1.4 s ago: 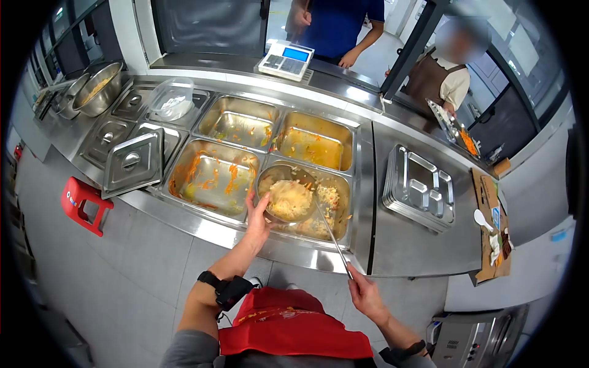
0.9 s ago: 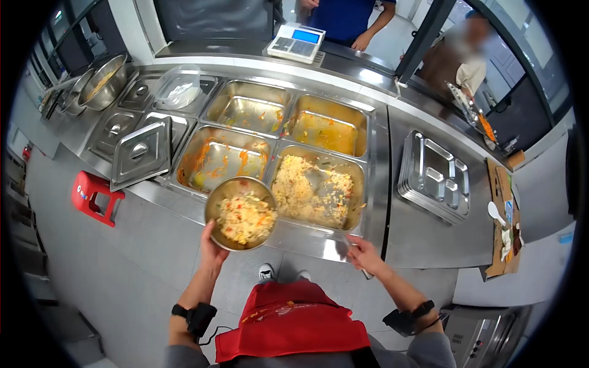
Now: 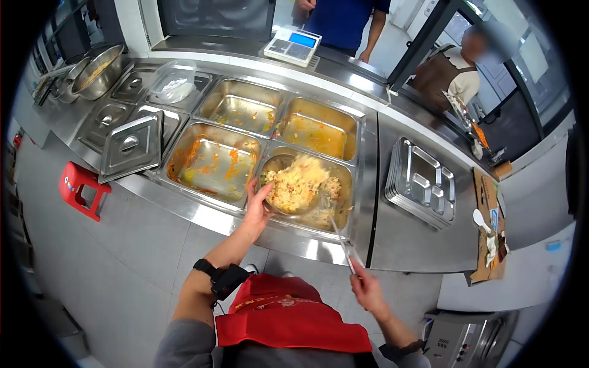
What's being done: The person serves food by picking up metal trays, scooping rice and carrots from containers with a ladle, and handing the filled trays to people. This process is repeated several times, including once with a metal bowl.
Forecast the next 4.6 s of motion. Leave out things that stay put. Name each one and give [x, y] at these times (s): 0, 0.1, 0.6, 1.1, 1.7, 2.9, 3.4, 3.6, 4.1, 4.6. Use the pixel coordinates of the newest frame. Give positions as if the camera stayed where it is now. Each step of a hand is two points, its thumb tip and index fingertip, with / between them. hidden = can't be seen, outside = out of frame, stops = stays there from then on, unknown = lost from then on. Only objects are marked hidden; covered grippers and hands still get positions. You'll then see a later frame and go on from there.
round metal bowl: [290, 186] [291, 187] [265, 202] [221, 234] [246, 211] [289, 116] [308, 64] [314, 62] hidden hidden
long-handled metal ladle: [335, 226] [329, 224] [335, 198] [345, 238] [340, 226] [353, 232] [348, 214] [357, 205] [357, 201] [390, 148]
left hand: [270, 185]/[259, 179] [273, 185]/[263, 181] [239, 206]/[241, 193] [192, 241]/[201, 232] [222, 218]/[217, 202] [261, 110]/[267, 111] [287, 51]/[289, 57] [297, 47]/[297, 55] [290, 82]/[283, 86] [218, 130]/[221, 130]
right hand: [354, 277]/[353, 259] [347, 279]/[347, 262] [359, 236]/[354, 218] [358, 244]/[354, 228] [360, 256]/[355, 241] [372, 258]/[367, 244] [374, 238]/[364, 228] [385, 235]/[376, 223] [380, 230]/[371, 218] [417, 189]/[409, 174]

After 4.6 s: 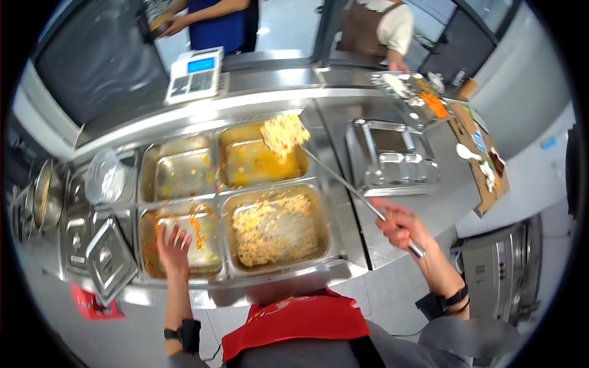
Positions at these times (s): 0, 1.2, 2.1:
long-handled metal ladle: [339, 179] [352, 175] [300, 233]
left hand: [160, 234]/[164, 225] [187, 258]/[189, 256] [215, 281]/[219, 281]
right hand: [388, 218]/[372, 200] [396, 219]/[385, 201] [341, 258]/[332, 250]

